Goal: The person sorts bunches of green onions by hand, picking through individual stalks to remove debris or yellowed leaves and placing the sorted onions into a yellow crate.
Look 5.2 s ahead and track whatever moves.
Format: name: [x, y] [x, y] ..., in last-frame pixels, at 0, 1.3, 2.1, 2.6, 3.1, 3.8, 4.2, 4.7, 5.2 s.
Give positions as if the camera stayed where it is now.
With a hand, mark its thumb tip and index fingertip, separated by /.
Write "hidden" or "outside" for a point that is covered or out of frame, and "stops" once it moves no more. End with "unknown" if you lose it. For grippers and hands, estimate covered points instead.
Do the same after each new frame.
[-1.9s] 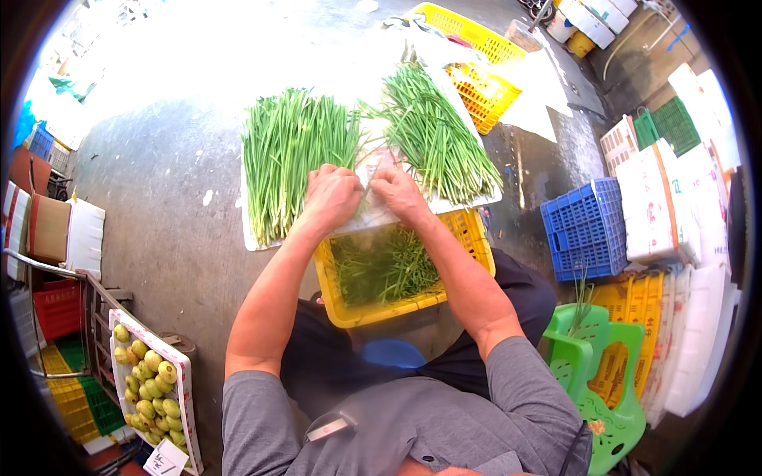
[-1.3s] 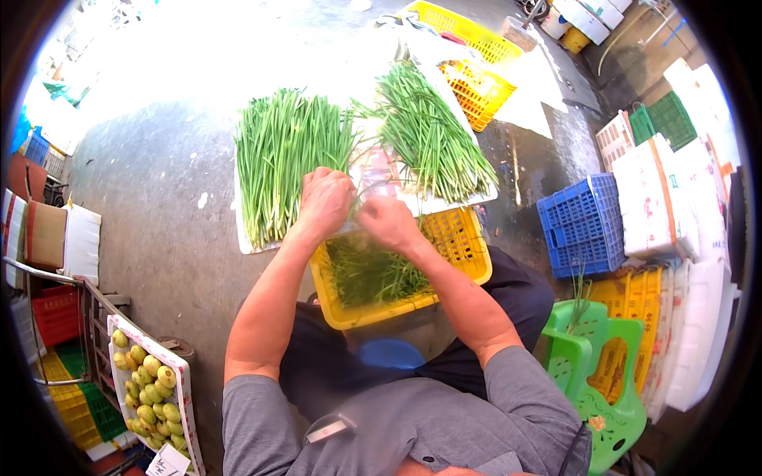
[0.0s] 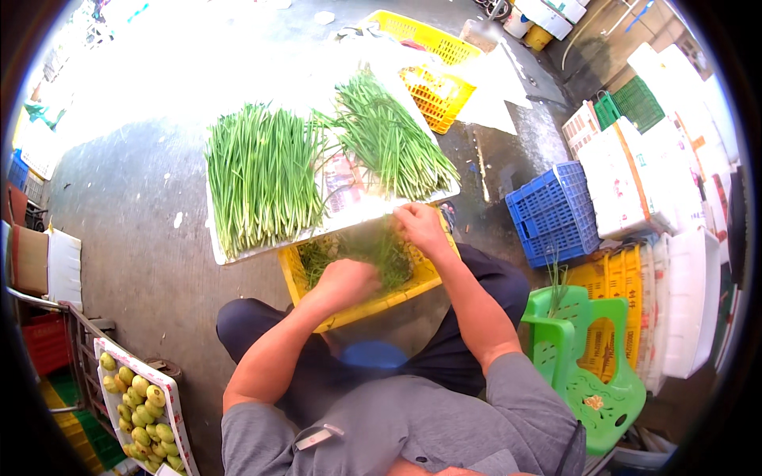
small bunch of green onions: [388, 178] [376, 228] [370, 262] [383, 284] [366, 278] [352, 272] [347, 264] [353, 266] [293, 212]
left hand: [375, 297]/[372, 264] [371, 259]/[378, 259] [360, 271]/[365, 276] [361, 291]/[362, 301] [344, 288]/[342, 298] [327, 279]/[326, 290] [322, 272]/[321, 282] [324, 272]/[323, 285] [295, 240]/[304, 245]
right hand: [400, 210]/[400, 216] [365, 299]/[360, 301] [386, 284]/[383, 291] [388, 242]/[383, 248] [429, 240]/[423, 239] [436, 245]/[437, 243] [430, 237]/[437, 233] [424, 242]/[421, 241] [402, 215]/[403, 211]

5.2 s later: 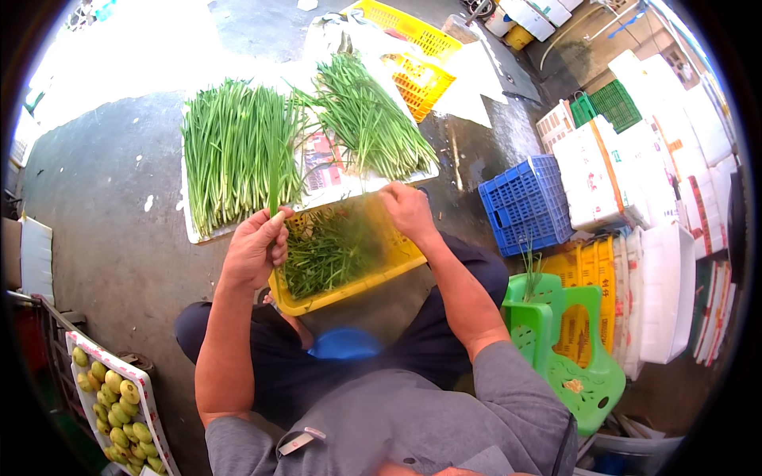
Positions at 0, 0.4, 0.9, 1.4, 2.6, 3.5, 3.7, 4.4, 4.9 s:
small bunch of green onions: [275, 184] [287, 171] [321, 202] [332, 200] [330, 206] [313, 202] [330, 212] [338, 232] [341, 231]
left hand: [277, 214]/[286, 219] [296, 205]/[300, 209] [332, 223]/[333, 222] [338, 229]/[340, 227] [342, 232]/[341, 231] [322, 232]/[329, 226] [332, 243]/[341, 244] [328, 265]/[336, 270] [320, 266]/[326, 277]
right hand: [383, 195]/[384, 192] [370, 164]/[377, 172] [343, 259]/[343, 264] [345, 266]/[347, 272] [353, 242]/[351, 249] [371, 245]/[370, 241] [364, 239]/[359, 241] [384, 208]/[382, 214] [445, 196]/[442, 199]

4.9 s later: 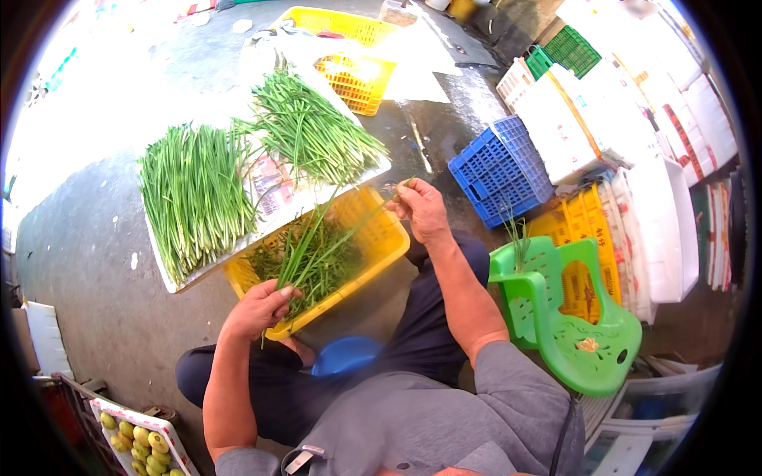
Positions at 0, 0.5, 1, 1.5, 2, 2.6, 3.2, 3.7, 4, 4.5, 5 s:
small bunch of green onions: [302, 250] [297, 254] [303, 261] [290, 264] [208, 226] [216, 216] [276, 234] [275, 272] [276, 283] [279, 292] [279, 297]
left hand: [290, 288]/[299, 297] [278, 292]/[286, 301] [283, 298]/[289, 307] [270, 298]/[277, 308] [230, 266]/[241, 264] [246, 246]/[250, 248] [303, 255]/[302, 257] [301, 297]/[298, 293] [302, 316]/[299, 311] [302, 327]/[300, 326] [299, 348]/[298, 345]
right hand: [401, 188]/[398, 192] [402, 197]/[399, 197] [365, 198]/[360, 190] [362, 219]/[360, 212] [325, 194]/[331, 198] [310, 190]/[319, 194] [306, 294]/[312, 296] [336, 240]/[333, 227] [324, 246]/[320, 236] [339, 237]/[337, 235] [315, 222]/[319, 231]

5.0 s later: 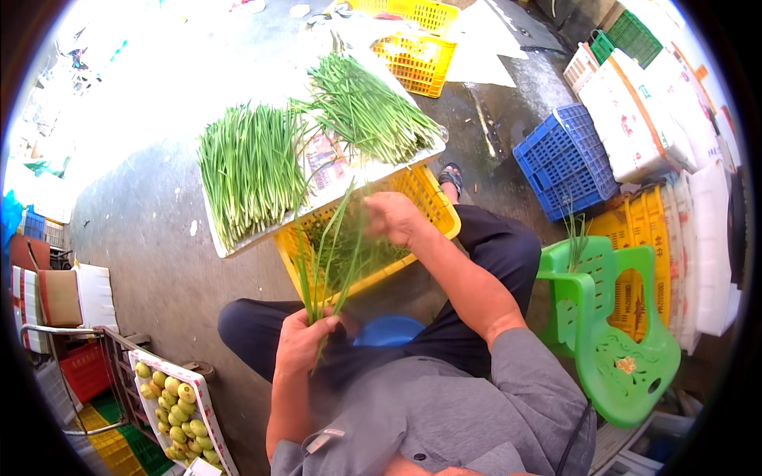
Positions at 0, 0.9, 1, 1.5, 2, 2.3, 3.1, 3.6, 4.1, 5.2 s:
small bunch of green onions: [321, 268] [281, 280] [276, 278] [263, 194] [272, 190] [275, 186] [272, 180] [296, 189] [294, 187] [316, 187]
left hand: [334, 319]/[333, 316] [287, 325]/[289, 327] [278, 320]/[281, 323] [274, 205]/[282, 196] [297, 192]/[300, 186] [303, 192]/[305, 186] [291, 190]/[298, 177] [329, 197]/[335, 201] [325, 197]/[332, 195] [347, 207]/[351, 207]
right hand: [366, 199]/[369, 208] [405, 209]/[403, 211] [414, 204]/[413, 207] [392, 220]/[393, 200] [351, 216]/[337, 209] [344, 217]/[335, 203] [404, 143]/[414, 145] [404, 172]/[403, 178] [386, 220]/[385, 228] [366, 237]/[368, 242]

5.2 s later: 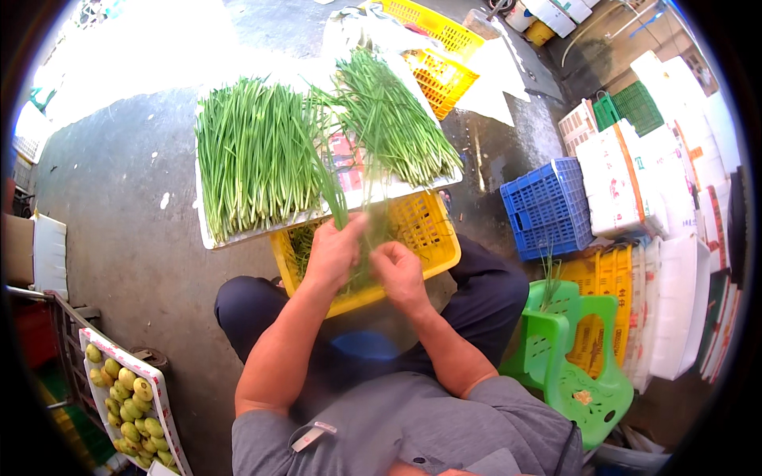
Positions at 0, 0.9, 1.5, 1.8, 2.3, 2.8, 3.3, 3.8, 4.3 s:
small bunch of green onions: [331, 190] [336, 227] [330, 237] [328, 235] [303, 225] [242, 211] [261, 199] [310, 198] [322, 207]
left hand: [362, 219]/[363, 220] [355, 274]/[354, 279] [342, 296]/[338, 299] [338, 295]/[336, 296] [306, 281]/[302, 284] [285, 246]/[294, 238] [307, 228]/[311, 223] [341, 231]/[344, 232] [351, 238]/[352, 237]
right hand: [373, 253]/[373, 258] [393, 190]/[384, 193] [396, 175]/[397, 180] [432, 161]/[432, 165] [449, 191]/[448, 197] [414, 209]/[420, 208] [403, 194]/[409, 200] [358, 265]/[358, 265] [358, 267]/[358, 267]

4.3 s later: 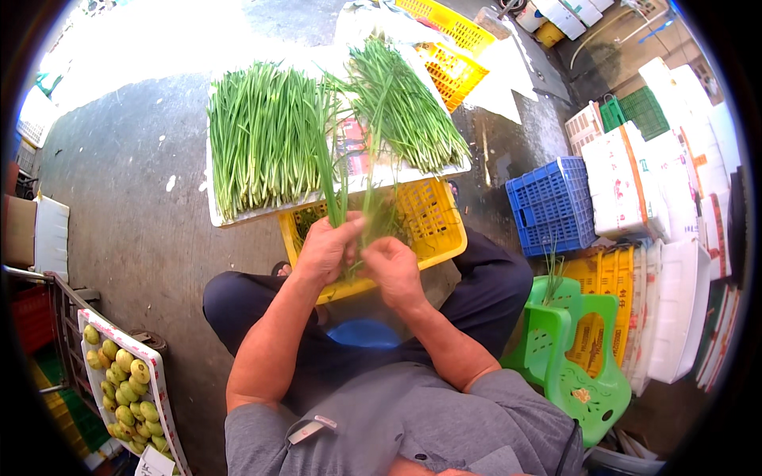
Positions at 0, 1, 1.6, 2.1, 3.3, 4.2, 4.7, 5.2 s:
small bunch of green onions: [332, 188] [325, 192] [339, 204] [349, 213] [360, 212] [357, 214] [348, 224] [353, 244]
left hand: [361, 220]/[361, 220] [351, 218]/[350, 220] [360, 236]/[366, 230] [365, 248]/[375, 240] [371, 253]/[370, 241] [361, 255]/[365, 249] [355, 258]/[349, 271] [353, 291]/[349, 302]
right hand: [365, 249]/[365, 250] [416, 277]/[413, 274] [387, 234]/[381, 221] [399, 217]/[394, 215] [405, 210]/[402, 217] [373, 221]/[368, 226] [369, 214]/[367, 220] [415, 196]/[407, 205]

